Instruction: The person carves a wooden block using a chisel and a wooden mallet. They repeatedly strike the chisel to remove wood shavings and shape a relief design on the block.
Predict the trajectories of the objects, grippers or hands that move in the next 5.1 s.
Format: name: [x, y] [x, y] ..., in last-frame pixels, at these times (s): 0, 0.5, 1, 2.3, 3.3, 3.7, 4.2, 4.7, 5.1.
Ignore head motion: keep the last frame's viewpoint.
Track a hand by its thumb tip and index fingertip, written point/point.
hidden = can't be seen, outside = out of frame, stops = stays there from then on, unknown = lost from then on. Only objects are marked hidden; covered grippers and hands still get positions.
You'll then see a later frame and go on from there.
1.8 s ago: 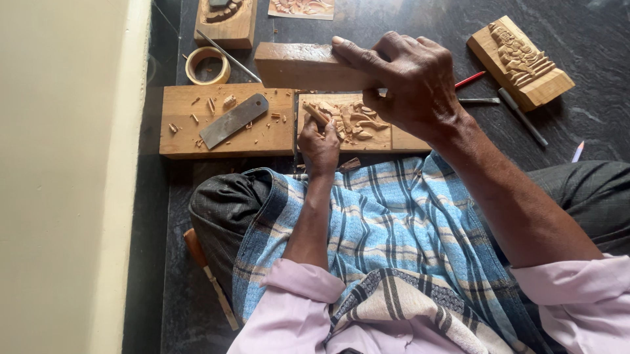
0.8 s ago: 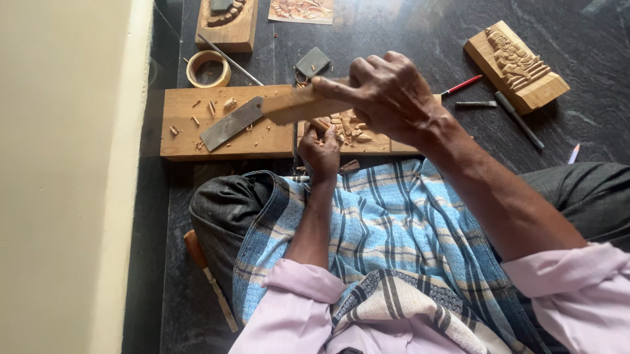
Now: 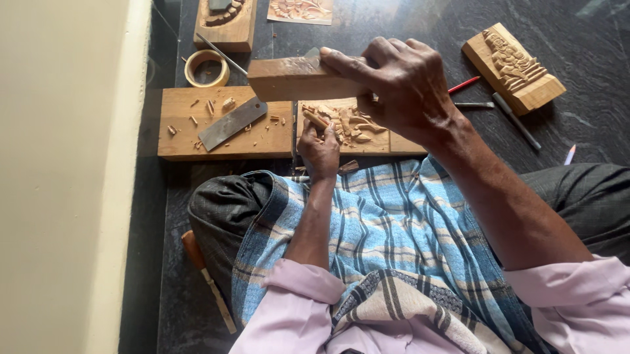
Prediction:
rectangular wooden mallet: [323, 79] [331, 74] [323, 78] [350, 75] [326, 101] [333, 108] [349, 77] [342, 98] [352, 88]
wooden-handled carving chisel: [318, 121] [322, 117] [319, 119] [318, 120] [323, 126] [329, 128] [322, 124] [327, 124] [324, 117]
right hand: [351, 76]/[326, 62] [350, 78]/[331, 65] [342, 84]/[328, 64] [377, 80]/[361, 55] [343, 100]/[327, 83] [343, 105]/[331, 86] [376, 80]/[361, 60] [361, 96]/[343, 79] [370, 93]/[363, 70]

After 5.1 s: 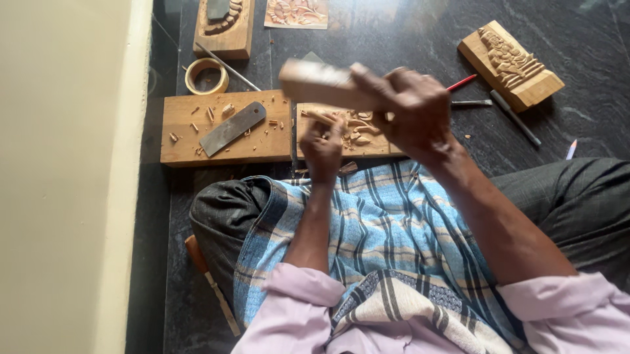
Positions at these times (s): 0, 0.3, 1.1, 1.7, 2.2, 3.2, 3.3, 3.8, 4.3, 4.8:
rectangular wooden mallet: [346, 88] [365, 84] [331, 95] [323, 91] [401, 95] [402, 87] [390, 85] [341, 92] [340, 102] [386, 76]
wooden-handled carving chisel: [322, 118] [318, 121] [316, 123] [321, 121] [305, 122] [321, 119] [323, 121] [318, 122] [327, 126] [307, 114]
left hand: [335, 120]/[333, 116] [329, 124]/[326, 122] [327, 122]/[323, 119] [332, 124]/[329, 119] [314, 117]/[314, 112] [334, 126]/[332, 123] [334, 124]/[333, 121] [335, 125]/[333, 120] [337, 127]/[334, 122] [323, 108]/[324, 107]
right hand: [366, 92]/[357, 70] [388, 95]/[381, 68] [345, 91]/[326, 76] [340, 88]/[322, 72] [428, 110]/[427, 78] [427, 106]/[431, 67] [415, 104]/[418, 68] [353, 92]/[338, 72] [349, 95]/[337, 80] [409, 95]/[412, 62]

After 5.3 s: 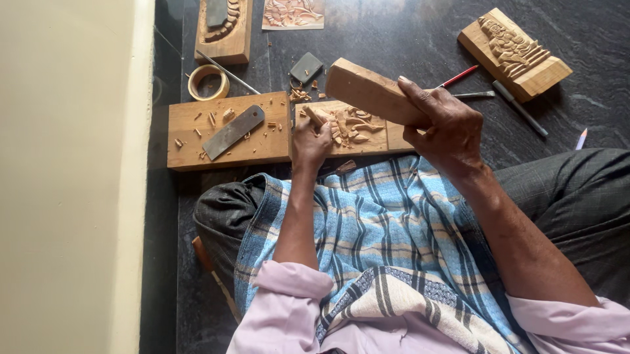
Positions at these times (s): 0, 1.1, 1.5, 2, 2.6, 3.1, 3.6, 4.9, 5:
rectangular wooden mallet: [384, 96] [387, 81] [398, 62] [366, 80] [409, 59] [380, 61] [352, 98] [359, 91] [361, 95]
wooden-handled carving chisel: [317, 118] [323, 118] [324, 119] [338, 123] [325, 117] [328, 118] [333, 122] stops
left hand: [324, 126]/[328, 128] [332, 126]/[332, 122] [334, 127]/[333, 125] [340, 125]/[340, 138] [334, 125]/[333, 123] [336, 127]/[335, 124] [342, 131]/[342, 130] [341, 132]/[341, 131] [345, 132]/[343, 137]
right hand: [410, 117]/[404, 78] [413, 106]/[416, 64] [421, 89]/[440, 48] [390, 98]/[398, 65] [418, 100]/[441, 50] [401, 83]/[418, 46] [378, 102]/[367, 78] [383, 104]/[372, 80] [388, 99]/[381, 73]

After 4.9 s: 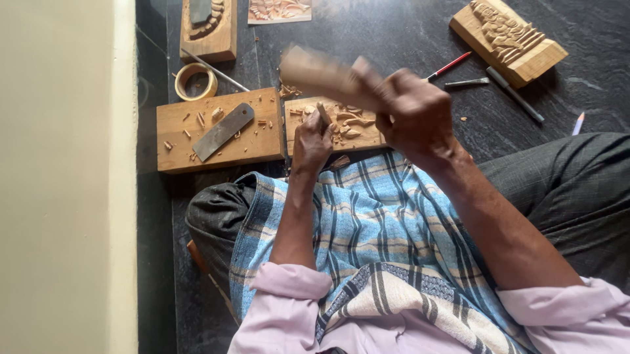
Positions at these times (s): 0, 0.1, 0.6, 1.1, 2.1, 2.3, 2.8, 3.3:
rectangular wooden mallet: [345, 84] [347, 88] [372, 66] [369, 68] [373, 65] [368, 68] [356, 97] [405, 51]
wooden-handled carving chisel: [324, 116] [327, 118] [315, 115] [316, 114] [312, 116] [318, 116] [329, 117] [290, 105]
left hand: [333, 125]/[332, 124] [336, 125]/[335, 130] [324, 124]/[325, 119] [324, 124]/[324, 118] [323, 119]/[323, 117] [328, 124]/[328, 122] [336, 122]/[334, 127] [307, 103]/[313, 105]
right hand: [371, 96]/[357, 72] [376, 91]/[367, 64] [402, 89]/[400, 46] [399, 92]/[396, 50] [406, 88]/[400, 47] [403, 88]/[397, 47] [386, 97]/[370, 71] [428, 87]/[439, 36]

